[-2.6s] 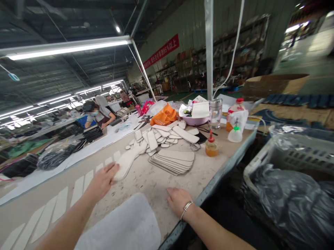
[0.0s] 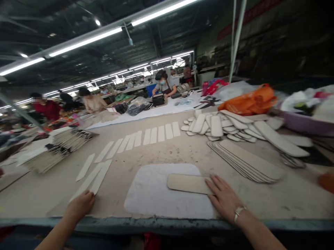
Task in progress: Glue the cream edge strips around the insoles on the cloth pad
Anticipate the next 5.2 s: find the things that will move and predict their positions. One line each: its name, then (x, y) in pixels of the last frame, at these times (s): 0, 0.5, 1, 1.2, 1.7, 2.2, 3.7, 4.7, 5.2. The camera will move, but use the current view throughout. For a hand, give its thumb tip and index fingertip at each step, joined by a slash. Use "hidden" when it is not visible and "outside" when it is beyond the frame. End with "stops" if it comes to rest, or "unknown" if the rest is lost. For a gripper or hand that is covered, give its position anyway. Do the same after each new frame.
grey-beige insole base: (192, 184) (196, 191) (209, 188) (209, 187) (198, 195) (197, 192) (197, 191) stops
cream strip: hidden hidden (194, 198) (195, 197) (194, 189) stops
right hand: (210, 195)/(206, 181) (216, 198)/(212, 181) (226, 190)/(219, 186) (228, 194)/(222, 184) (226, 186)/(226, 175) (226, 185)/(224, 175) (224, 186)/(224, 175) (226, 186)/(223, 175) (224, 184)/(226, 171)

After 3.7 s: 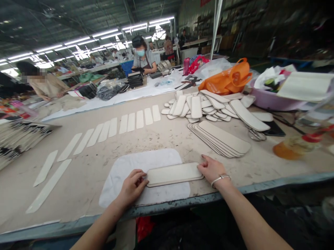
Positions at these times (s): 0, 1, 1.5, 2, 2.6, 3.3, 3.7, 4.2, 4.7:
grey-beige insole base: (175, 176) (174, 175) (175, 175) (174, 176) (174, 176) (168, 174) (172, 173) (168, 174) (166, 174)
cream strip: (175, 174) (174, 173) (175, 174) (174, 174) (174, 174) (168, 172) (172, 171) (168, 173) (166, 172)
left hand: (146, 180)/(146, 176) (146, 186)/(150, 183) (146, 189)/(152, 184) (163, 188)/(168, 185) (162, 186)/(168, 185) (163, 186)/(168, 185) (177, 199)/(178, 180) (154, 197)/(152, 176) (153, 191)/(152, 175)
right hand: (200, 165)/(201, 156) (201, 166)/(200, 155) (200, 165)/(202, 152) (184, 182)/(179, 178) (184, 182)/(178, 172) (183, 185)/(188, 165) (185, 185)/(190, 165) (185, 184)/(190, 165) (188, 184)/(191, 165)

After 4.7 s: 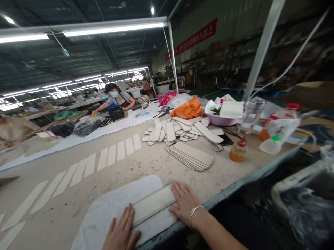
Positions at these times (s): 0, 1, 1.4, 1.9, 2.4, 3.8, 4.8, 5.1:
grey-beige insole base: (152, 206) (165, 199) (161, 205) (142, 166) (169, 133) (169, 133) hidden hidden
cream strip: (152, 204) (165, 198) (160, 203) (140, 165) (168, 133) stops
grey-beige insole base: (194, 152) (194, 152) (194, 152) (194, 152) (194, 152) (194, 152) (155, 192) (155, 200)
cream strip: (137, 142) (137, 142) (137, 142) (137, 142) (137, 142) (137, 142) (143, 179) (151, 196)
right hand: (168, 208)/(171, 186) (164, 221)/(158, 199) (173, 198)/(178, 178) (184, 185)/(182, 177) (177, 195)/(175, 192) (170, 203)/(165, 197) (176, 176)/(174, 172) (179, 177)/(176, 178)

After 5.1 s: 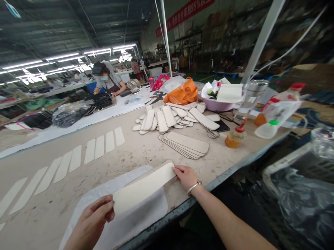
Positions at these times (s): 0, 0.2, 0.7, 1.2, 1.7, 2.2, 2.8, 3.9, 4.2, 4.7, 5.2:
grey-beige insole base: (150, 190) (148, 189) (149, 182) (151, 181) (151, 182) (153, 181) (152, 182) (152, 182) (149, 183) (151, 181) (148, 184)
cream strip: (145, 188) (145, 184) (149, 180) (151, 179) (152, 179) (153, 179) (152, 180) (152, 179) (149, 181) (151, 180) (148, 182)
right hand: (173, 168)/(171, 168) (173, 167)/(172, 165) (172, 165)/(174, 166) (171, 166)/(174, 167) (171, 167)/(174, 167) (171, 167)/(174, 167) (172, 166)/(173, 167) (170, 165)/(174, 157) (159, 174)/(158, 159) (144, 197)/(147, 176) (159, 181)/(162, 164)

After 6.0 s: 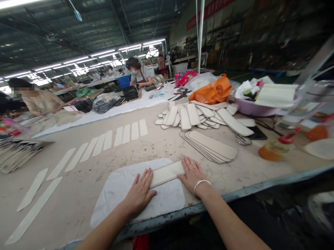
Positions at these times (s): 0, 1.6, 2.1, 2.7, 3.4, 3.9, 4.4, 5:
grey-beige insole base: (165, 175) (171, 105) (182, 115) (182, 115) hidden hidden hidden hidden
cream strip: (165, 174) (169, 104) (181, 115) stops
grey-beige insole base: (213, 144) (213, 144) (214, 146) (212, 145) (186, 158) (177, 173) (172, 177) (173, 178)
cream strip: (143, 127) (143, 127) (143, 127) (143, 127) (143, 127) (143, 127) (143, 126) (154, 157)
left hand: (154, 192)/(154, 174) (173, 104)/(168, 105) (206, 146)/(207, 146) (195, 146)/(201, 138) (174, 167)/(173, 167) (151, 140)/(150, 136) (153, 134)/(152, 131) (146, 156)/(143, 161)
right hand: (179, 174)/(183, 160) (191, 173)/(192, 177) (190, 176)/(189, 176) (189, 175)/(187, 177) (193, 171)/(187, 164) (181, 178)/(181, 165) (179, 177)/(179, 166) (191, 162)/(190, 158)

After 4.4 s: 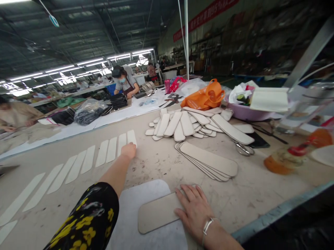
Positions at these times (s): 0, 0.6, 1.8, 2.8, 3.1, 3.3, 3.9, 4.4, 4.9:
grey-beige insole base: (168, 209) (171, 216) (173, 215) (173, 215) (172, 214) stops
cream strip: (131, 139) (145, 179) (169, 202) (172, 203) (171, 203) (172, 203) (174, 204) stops
left hand: (142, 150)/(141, 145) (128, 192)/(124, 201) (140, 216)/(141, 222) (142, 216)/(141, 223) (143, 215)/(140, 222) (143, 214)/(140, 221) (138, 232)/(139, 221) (138, 241)/(144, 231) (138, 240)/(144, 231)
right hand: (176, 209)/(175, 191) (190, 187)/(189, 179) (200, 195)/(203, 195) stops

